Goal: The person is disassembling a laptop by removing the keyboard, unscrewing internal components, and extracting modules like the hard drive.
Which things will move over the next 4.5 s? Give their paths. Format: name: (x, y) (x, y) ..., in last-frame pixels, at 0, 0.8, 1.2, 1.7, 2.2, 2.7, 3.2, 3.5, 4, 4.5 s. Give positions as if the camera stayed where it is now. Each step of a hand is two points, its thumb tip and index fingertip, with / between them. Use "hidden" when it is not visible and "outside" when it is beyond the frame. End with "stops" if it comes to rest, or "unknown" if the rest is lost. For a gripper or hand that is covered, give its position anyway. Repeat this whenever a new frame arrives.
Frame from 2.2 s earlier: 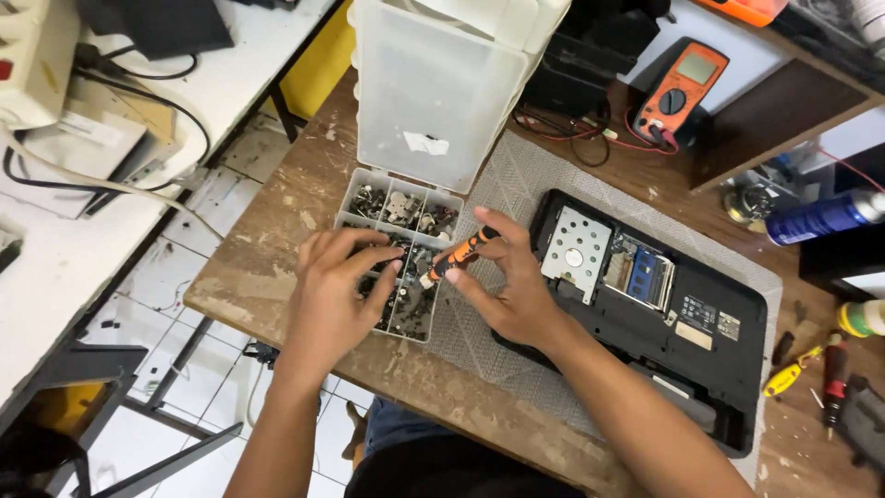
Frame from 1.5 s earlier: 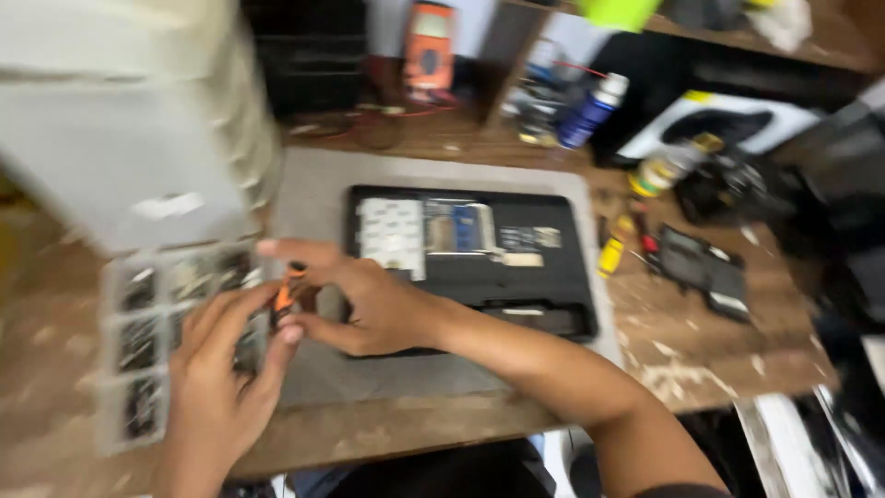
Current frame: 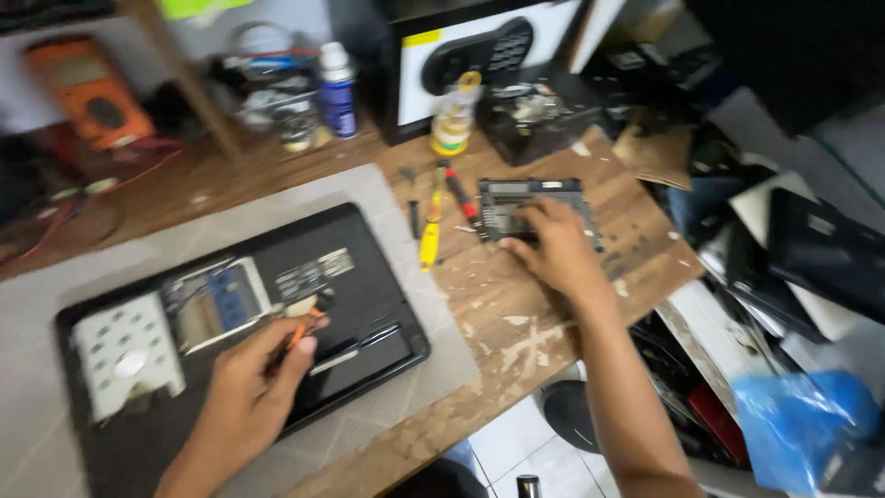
orange and black precision screwdriver: (300, 333) outside outside outside outside outside outside outside outside outside
black plastic laptop access cover: (536, 212) (537, 224) (456, 218) (181, 281) (161, 267) (166, 274) (163, 292) (160, 295) (180, 304) (202, 315)
left hand: (308, 343)/(323, 328) outside/(10, 367) outside outside outside (38, 461)/outside (71, 433)/(6, 457) (68, 429)/(2, 460) (58, 434)/outside (77, 456)/(17, 484)
right hand: (502, 243)/(512, 214) (512, 253)/(500, 180) (480, 244)/(455, 86) (223, 319)/(167, 179) (178, 295)/(167, 182) (180, 299)/(175, 194) (191, 332)/(171, 211) (203, 332)/(160, 210) (246, 329)/(201, 237) (253, 345)/(201, 249)

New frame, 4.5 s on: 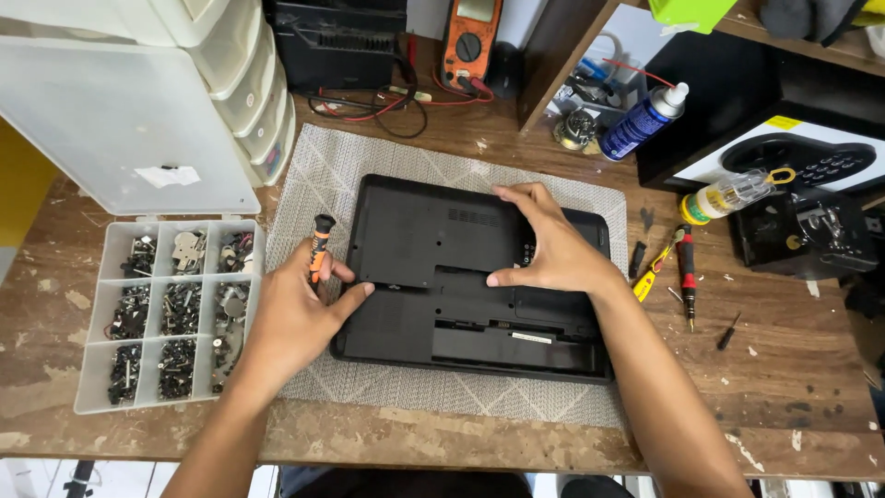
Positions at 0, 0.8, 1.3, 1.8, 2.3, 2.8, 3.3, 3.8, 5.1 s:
orange and black precision screwdriver: (318, 255) (314, 250) (319, 240) (303, 257) (293, 274) (226, 276) (219, 296) (208, 315) (214, 297)
black plastic laptop access cover: (440, 237) (443, 228) (447, 209) (443, 210) (451, 202) stops
left hand: (356, 293)/(324, 288) (350, 275)/(331, 286) (358, 270)/(332, 277) (290, 273)/(327, 242) (261, 314)/(242, 280) (94, 313)/(102, 289) (65, 321)/(91, 308) (70, 320)/(94, 303) (70, 324)/(90, 311)
right hand: (490, 288)/(493, 191) (493, 265)/(511, 171) (493, 249)/(502, 175) (482, 247)/(486, 195) (299, 288)/(282, 265) (211, 296)/(204, 287) (204, 308)/(191, 304) (197, 327)/(174, 318) (210, 309)/(188, 298)

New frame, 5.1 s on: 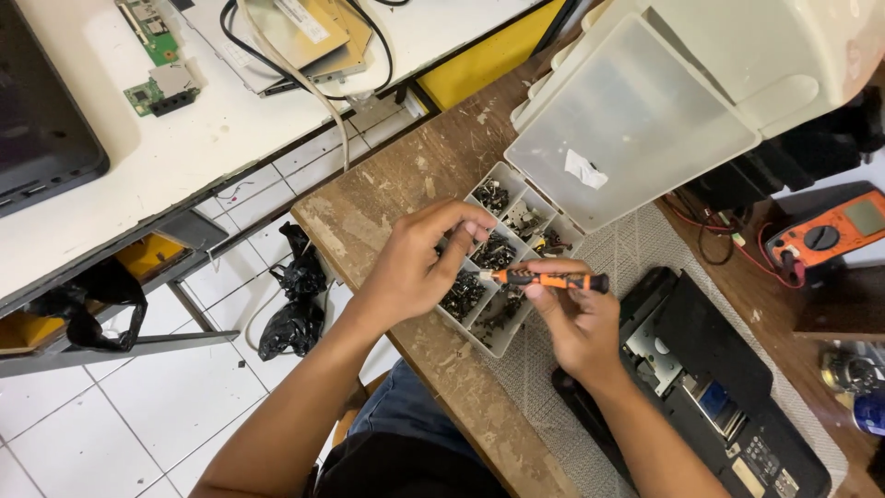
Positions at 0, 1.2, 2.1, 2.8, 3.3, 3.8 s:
orange and black precision screwdriver: (545, 279) (570, 261) (570, 259) (575, 257) (572, 265) (608, 274)
left hand: (470, 225)/(494, 229) (499, 291)/(520, 252) (488, 278)/(518, 256) (494, 276)/(501, 264) (493, 274)/(502, 266) (521, 283)/(530, 281)
right hand: (531, 283)/(527, 264) (564, 268)/(558, 252) (566, 265)/(560, 248) (573, 262)/(566, 245) (564, 273)/(561, 254) (595, 284)/(597, 268)

